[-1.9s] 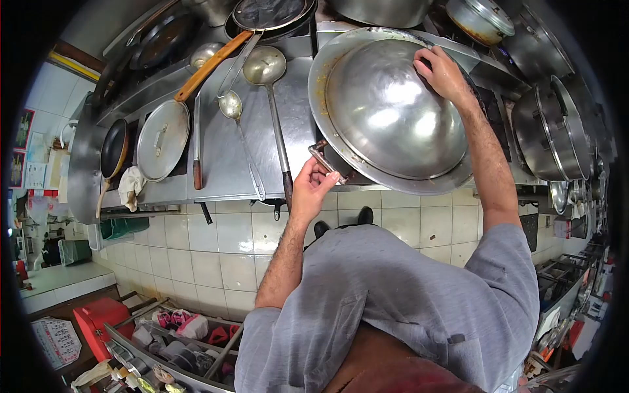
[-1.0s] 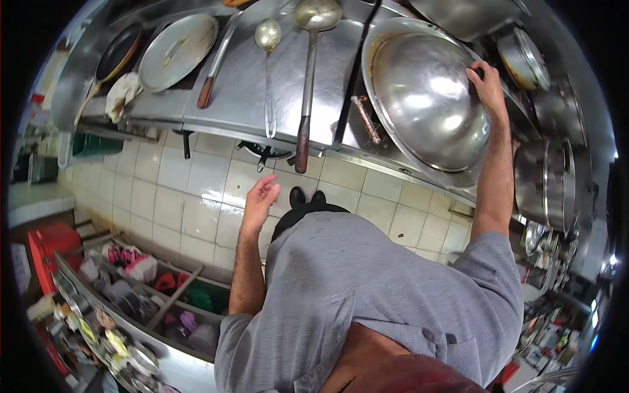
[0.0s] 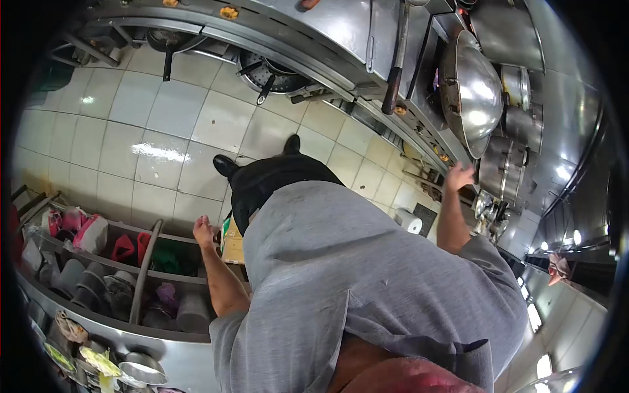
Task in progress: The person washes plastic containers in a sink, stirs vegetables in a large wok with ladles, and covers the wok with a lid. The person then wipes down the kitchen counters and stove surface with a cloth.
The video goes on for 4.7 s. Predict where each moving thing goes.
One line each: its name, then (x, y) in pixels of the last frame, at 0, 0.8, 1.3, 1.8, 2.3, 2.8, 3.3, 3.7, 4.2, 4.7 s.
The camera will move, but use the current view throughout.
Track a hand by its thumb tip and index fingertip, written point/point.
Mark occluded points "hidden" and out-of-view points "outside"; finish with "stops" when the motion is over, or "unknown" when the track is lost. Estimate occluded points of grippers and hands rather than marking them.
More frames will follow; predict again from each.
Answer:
brown cloth: hidden (70, 328) (70, 328) (70, 328) (71, 331) hidden hidden (50, 309) (135, 339) (209, 369)
left hand: (205, 214)/(206, 215) (138, 221)/(139, 222) (156, 247)/(159, 247) (96, 341)/(104, 342) (105, 359)/(109, 359) (108, 361)/(111, 359) (98, 366)/(102, 364) (93, 367)/(101, 376) (168, 357)/(179, 361) (252, 278)/(261, 276)
right hand: (460, 163)/(470, 165) (149, 113)/(147, 108) (34, 193)/(34, 192) (54, 325)/(51, 334) (74, 327)/(73, 338) unknown

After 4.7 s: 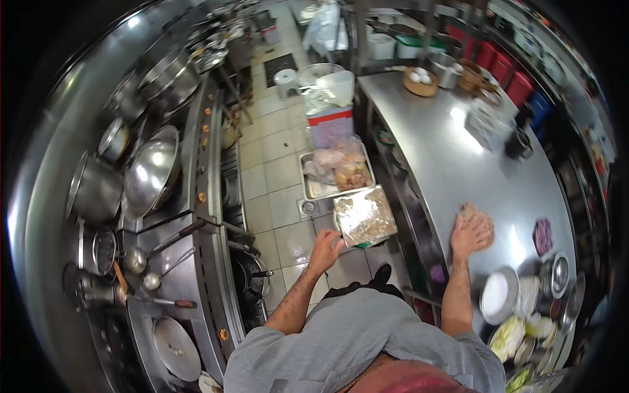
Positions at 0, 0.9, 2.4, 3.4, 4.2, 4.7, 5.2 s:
brown cloth: (478, 224) (457, 147) hidden hidden hidden hidden hidden
stained white cloth: (209, 383) (209, 383) (209, 383) outside (172, 233) (187, 225) (187, 222)
left hand: (341, 242)/(338, 235) (308, 264)/(304, 266) (207, 274)/(205, 276) (209, 383)/outside (163, 271)/(167, 278) (166, 264)/(168, 272) (159, 268)/(157, 271)
right hand: (461, 218)/(479, 215) (446, 144)/(456, 139) (198, 232)/(186, 224) (175, 282)/(167, 280) (158, 230)/(159, 235) (167, 221)/(168, 224) (167, 220)/(167, 223)

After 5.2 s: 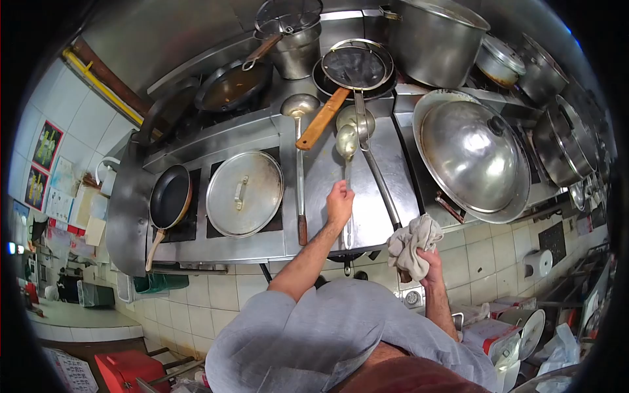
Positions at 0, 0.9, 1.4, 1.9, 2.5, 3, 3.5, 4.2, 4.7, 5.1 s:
stained white cloth: (414, 246) (339, 217) (339, 212) (339, 212) (339, 212) (339, 212) (334, 212) (359, 238) (404, 218) (384, 201)
steel ladle with light brown wooden grip: (300, 167) (285, 160) (230, 162) (229, 91) (259, 37) hidden hidden hidden hidden hidden
long steel serving spoon: (347, 177) (352, 154) (352, 154) (352, 154) (352, 154) (352, 154) (352, 154) (365, 153) (346, 151) (339, 158)
large steel ladle with dark grip: (378, 179) (378, 179) (378, 179) (378, 179) (378, 179) (378, 179) (378, 179) (382, 185) (351, 189) (329, 174)
dark wire strainer with wooden handle: (288, 15) (288, 15) (288, 15) outside outside hidden hidden hidden hidden hidden
left hand: (350, 191)/(344, 183) (292, 213)/(282, 204) (244, 222)/(244, 216) (232, 125)/(237, 120) (241, 32)/(258, 38) (256, 164)/(253, 155) (312, 196)/(313, 193) (387, 176)/(365, 155) (353, 179)/(342, 153) (330, 181)/(327, 175)
right hand: (419, 249)/(416, 233) (334, 230)/(337, 202) (260, 58)/(268, 71) (265, 42)/(269, 45) (292, 35)/(293, 42) (314, 64)/(318, 58) (327, 225)/(327, 211) (365, 235)/(366, 222) (407, 218)/(414, 207) (375, 214)/(387, 198)

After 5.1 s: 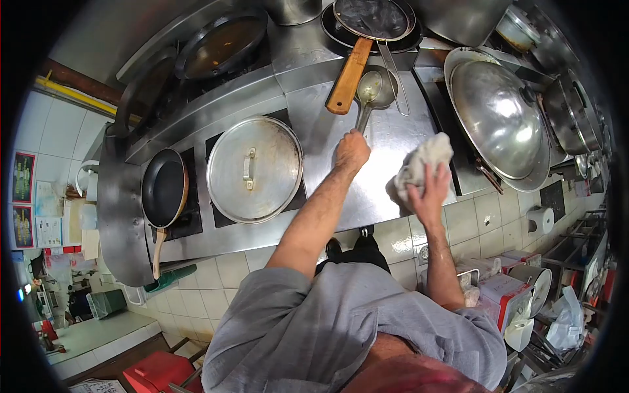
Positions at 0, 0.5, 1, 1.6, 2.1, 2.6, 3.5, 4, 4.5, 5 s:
stained white cloth: (423, 167) (375, 98) (363, 158) (314, 104) (398, 190) (343, 104) (400, 178) (391, 182) stops
long steel serving spoon: (363, 118) (315, 167) (268, 178) (260, 172) (257, 175) stops
large steel ladle with dark grip: (356, 138) (311, 178) (267, 190) (266, 189) (261, 204) stops
left hand: (359, 146)/(353, 138) (305, 215)/(303, 206) (272, 215)/(268, 207) (272, 208)/(257, 196) (256, 212)/(238, 203) (262, 225)/(243, 216) (296, 241)/(280, 224) (317, 286)/(314, 269) (357, 311)/(362, 300) (283, 310)/(279, 304)
right hand: (417, 184)/(430, 166) (367, 100)/(370, 90) (364, 180)/(359, 166) (312, 103)/(307, 93) (398, 214)/(389, 198) (334, 114)/(333, 104) (388, 193)/(393, 177) (413, 270)/(420, 263) (391, 332)/(395, 328) (383, 344)/(386, 340)

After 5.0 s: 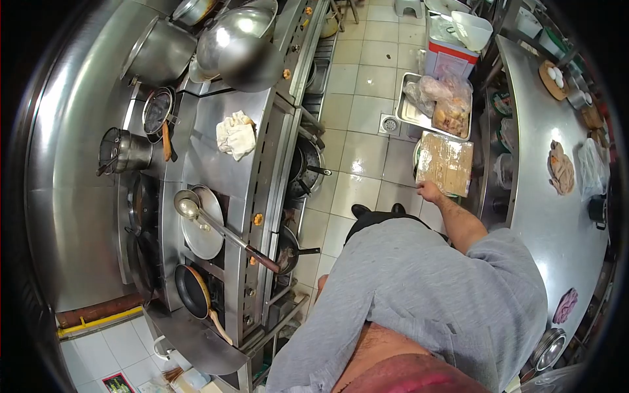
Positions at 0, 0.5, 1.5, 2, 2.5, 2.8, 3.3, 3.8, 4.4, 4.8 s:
stained white cloth: (236, 135) (236, 135) (243, 134) (326, 97) (309, 63) (302, 87) (305, 90) (290, 20) (287, 31) (273, 76)
left hand: (337, 275)/(333, 276) (325, 228)/(319, 226) (252, 168)/(248, 166) (263, 107)/(244, 103) (272, 107)/(247, 101) stops
right hand: (417, 193)/(417, 189) (418, 189)/(420, 183) (241, 143)/(235, 135) (314, 86)/(315, 87) (298, 63)/(303, 61) (303, 86)/(299, 77) (303, 86)/(303, 82) (284, 23)/(286, 17) (281, 29)/(280, 23) (274, 70)/(268, 63)

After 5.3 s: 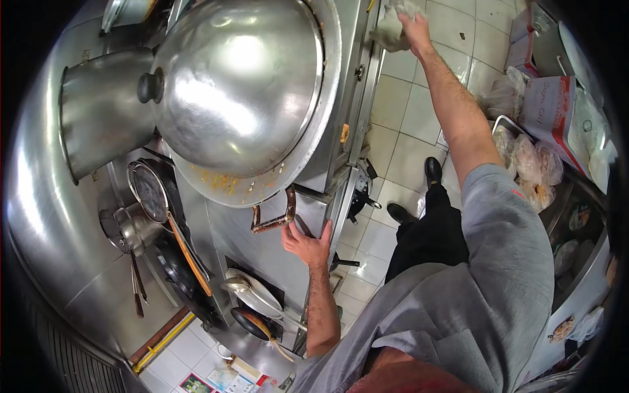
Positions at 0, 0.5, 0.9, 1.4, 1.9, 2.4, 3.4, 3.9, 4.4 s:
stained white cloth: (395, 27) (361, 150) (374, 75) (377, 194) (296, 271) (269, 255) stops
right hand: (398, 14)/(397, 11) (365, 160)/(354, 144) (374, 86)/(372, 71) (364, 207)/(358, 196) (280, 321)/(263, 305) (371, 275)/(371, 258) (473, 259)/(478, 246) (471, 256)/(476, 241) (463, 253)/(468, 236)

